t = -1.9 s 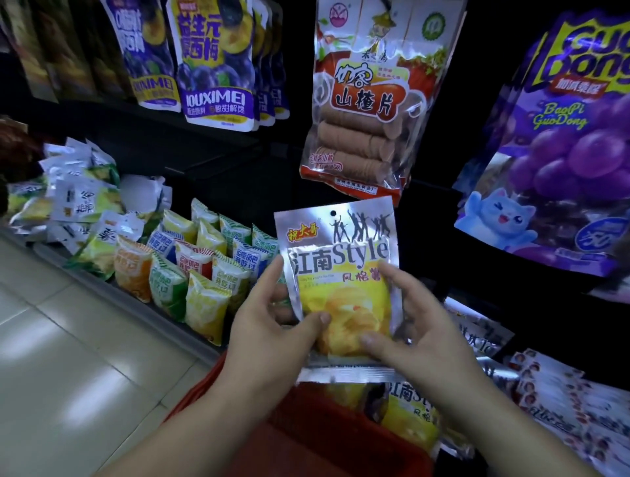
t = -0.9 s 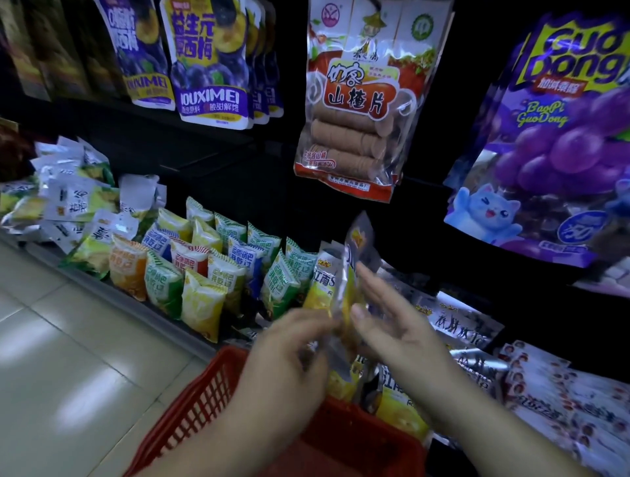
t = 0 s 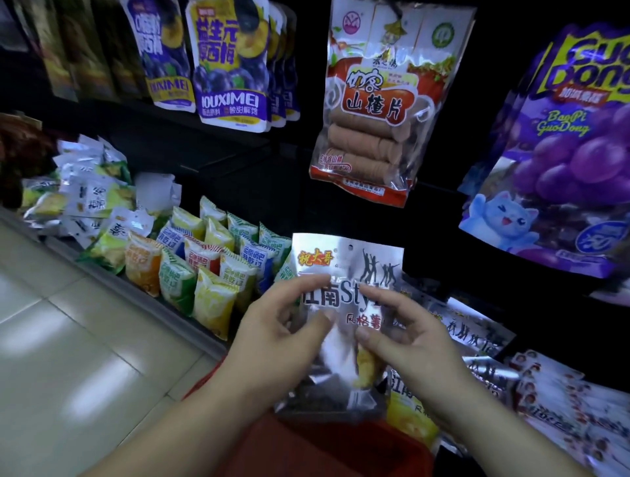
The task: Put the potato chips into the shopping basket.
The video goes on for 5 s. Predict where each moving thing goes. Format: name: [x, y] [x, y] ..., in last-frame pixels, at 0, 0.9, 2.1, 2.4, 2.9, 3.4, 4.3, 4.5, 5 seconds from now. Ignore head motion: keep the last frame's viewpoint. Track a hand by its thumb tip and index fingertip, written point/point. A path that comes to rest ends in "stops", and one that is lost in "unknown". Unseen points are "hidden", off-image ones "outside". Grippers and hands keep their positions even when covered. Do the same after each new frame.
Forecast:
silver and yellow potato chip bag: [341, 325] [331, 316] [308, 287] [302, 306] [316, 317] [320, 331] [315, 323] stops
silver and yellow potato chip bag: [328, 274] [328, 274] [328, 274] [328, 274] [328, 274] [328, 274] [328, 274] [321, 277] [311, 263]
left hand: [329, 309]/[333, 277] [322, 322]/[333, 286] [293, 285]/[292, 257] [295, 306]/[297, 275] [310, 307]/[313, 310] [314, 313]/[304, 330] [313, 310]/[309, 316] [312, 306]/[310, 312] [308, 286]/[303, 277]
right hand: [357, 334]/[361, 290] [376, 301]/[377, 280] [328, 280]/[330, 279] [308, 306]/[315, 301] [348, 375]/[337, 324] [333, 329]/[322, 318] [346, 278]/[359, 264] [343, 276]/[349, 273] [335, 254]/[341, 256]

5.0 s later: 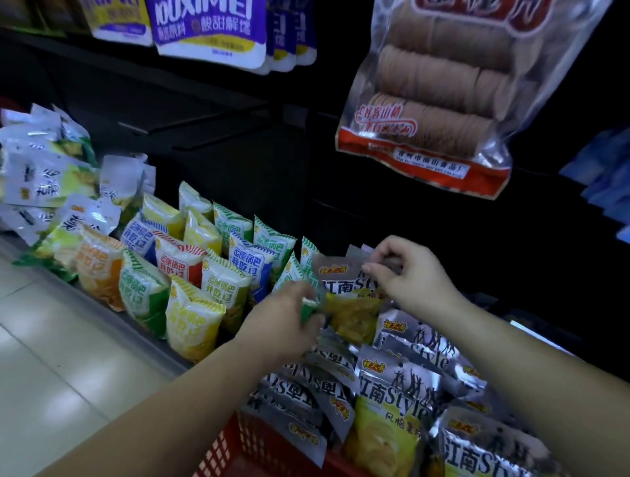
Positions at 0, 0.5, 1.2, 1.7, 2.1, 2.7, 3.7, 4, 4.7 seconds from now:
silver and yellow potato chip bag: [349, 300] [385, 334] [372, 432] [359, 451] outside outside stops
silver and yellow potato chip bag: hidden hidden [538, 464] [538, 464] [538, 464] [538, 464] [351, 283] hidden hidden
left hand: [325, 312]/[317, 298] [380, 340]/[340, 322] [398, 464]/[358, 343] [385, 437]/[349, 472] outside [320, 377]/[333, 358] [321, 317]/[325, 312] [327, 303]/[300, 283] [423, 461]/[407, 358]
right hand: [365, 266]/[374, 269] [423, 276]/[429, 295] outside/[462, 467] outside outside [368, 358]/[367, 370] [375, 258]/[381, 260] [385, 258]/[397, 261] [458, 431]/[495, 370]

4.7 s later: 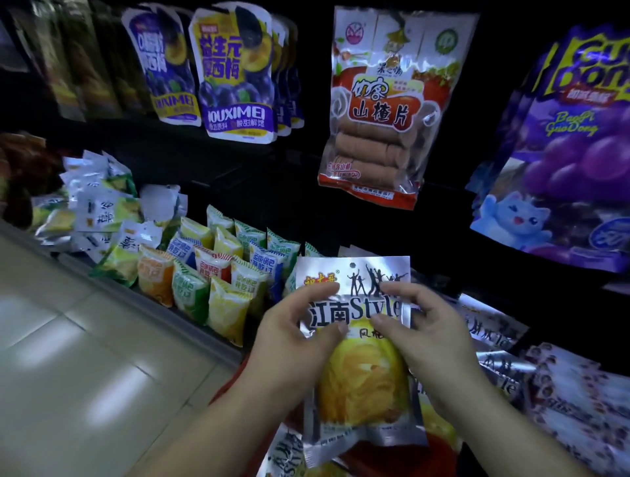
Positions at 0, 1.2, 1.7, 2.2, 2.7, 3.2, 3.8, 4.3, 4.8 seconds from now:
silver and yellow potato chip bag: [359, 356] [374, 382] [400, 359] [423, 327] [426, 318] [407, 339] [408, 341] [404, 396] [420, 366]
left hand: [347, 320]/[341, 282] [315, 309]/[312, 284] [331, 314]/[307, 264] [350, 342]/[333, 291] [334, 336]/[327, 291] [329, 334]/[338, 310] [333, 323]/[330, 288] [347, 332]/[342, 305] [354, 349]/[344, 302]
right hand: [369, 317]/[380, 287] [369, 332]/[385, 271] [371, 341]/[381, 280] [380, 326]/[382, 288] [383, 348]/[384, 283] [377, 319]/[374, 277] [384, 345]/[376, 290] [365, 330]/[369, 302] [391, 310]/[396, 287]

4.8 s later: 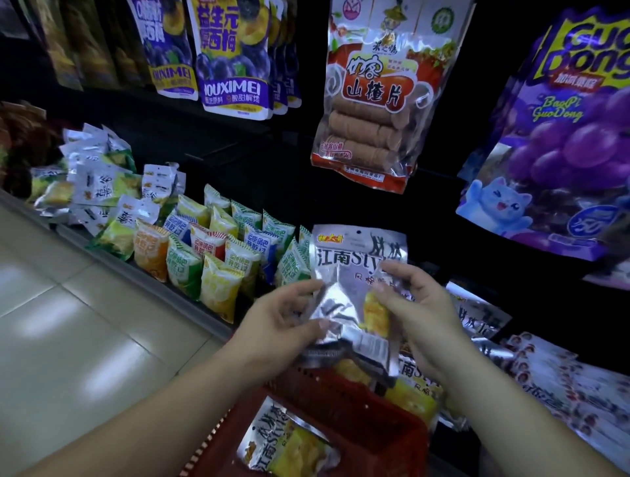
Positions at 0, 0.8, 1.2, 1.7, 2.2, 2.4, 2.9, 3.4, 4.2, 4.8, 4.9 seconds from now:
silver and yellow potato chip bag: [354, 300] [335, 276] [340, 290] [365, 317] [340, 330] [340, 330] [323, 251] [329, 249] [328, 288] [332, 299] [334, 301]
left hand: [332, 321]/[327, 277] [309, 297]/[311, 274] [332, 327]/[343, 325] [379, 379]/[393, 364] [346, 309]/[334, 284] [338, 309]/[323, 293] [307, 243]/[309, 233] [303, 287]/[299, 278] [310, 277]/[319, 277] [333, 305]/[332, 295] [334, 305]/[333, 298]
right hand: [372, 288]/[379, 266] [357, 332]/[346, 285] [357, 285]/[365, 246] [380, 309]/[371, 275] [372, 307]/[369, 270] [368, 303]/[374, 270] [344, 230]/[345, 224] [352, 241]/[347, 238] [333, 262]/[330, 266] [353, 343]/[351, 305] [359, 343]/[352, 307]

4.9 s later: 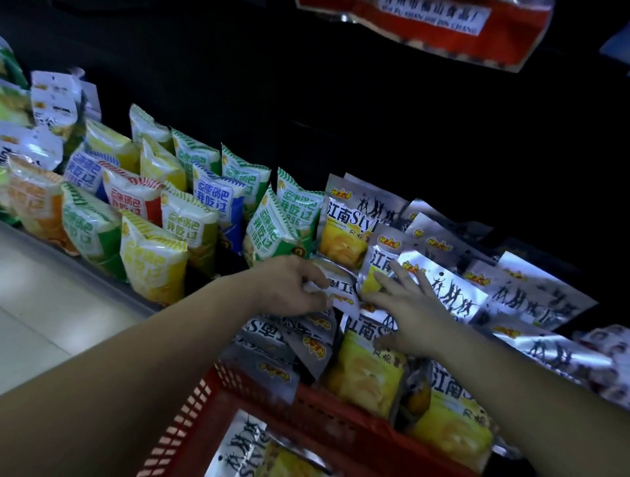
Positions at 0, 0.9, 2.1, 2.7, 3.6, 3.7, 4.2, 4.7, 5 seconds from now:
silver and yellow potato chip bag: [350, 224] [346, 227] [337, 271] [438, 468] [437, 380] [428, 367] [411, 362] [420, 287] [399, 239]
left hand: [336, 298]/[332, 281] [303, 249]/[311, 237] [322, 247]/[320, 194] unknown
right hand: [370, 345]/[359, 290] [355, 222]/[371, 188] [374, 187]/[410, 129] unknown

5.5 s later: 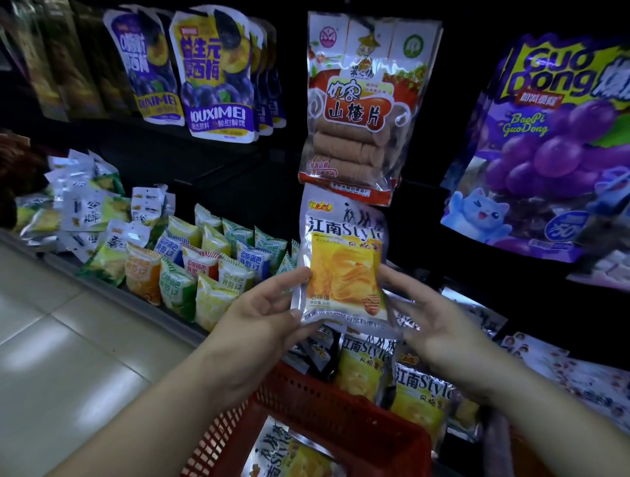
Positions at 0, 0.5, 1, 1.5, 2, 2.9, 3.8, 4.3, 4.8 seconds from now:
silver and yellow potato chip bag: [345, 261] [368, 275] [343, 314] [352, 331] [368, 331] [344, 284] [349, 327] [334, 271] [325, 260]
left hand: [300, 315]/[313, 272] [377, 365]/[405, 345] [323, 321]/[311, 266] [322, 309]/[306, 260] [304, 300]/[293, 255] [323, 323]/[313, 268] [333, 314]/[323, 300] [331, 260]/[332, 246] [304, 276]/[306, 259]
right hand: [400, 335]/[377, 270] [370, 292]/[382, 246] [367, 311]/[391, 245] [367, 311]/[367, 283] [382, 304]/[385, 267] [364, 330]/[367, 284] [368, 317]/[373, 303] [355, 256]/[373, 258] [338, 253]/[343, 257]

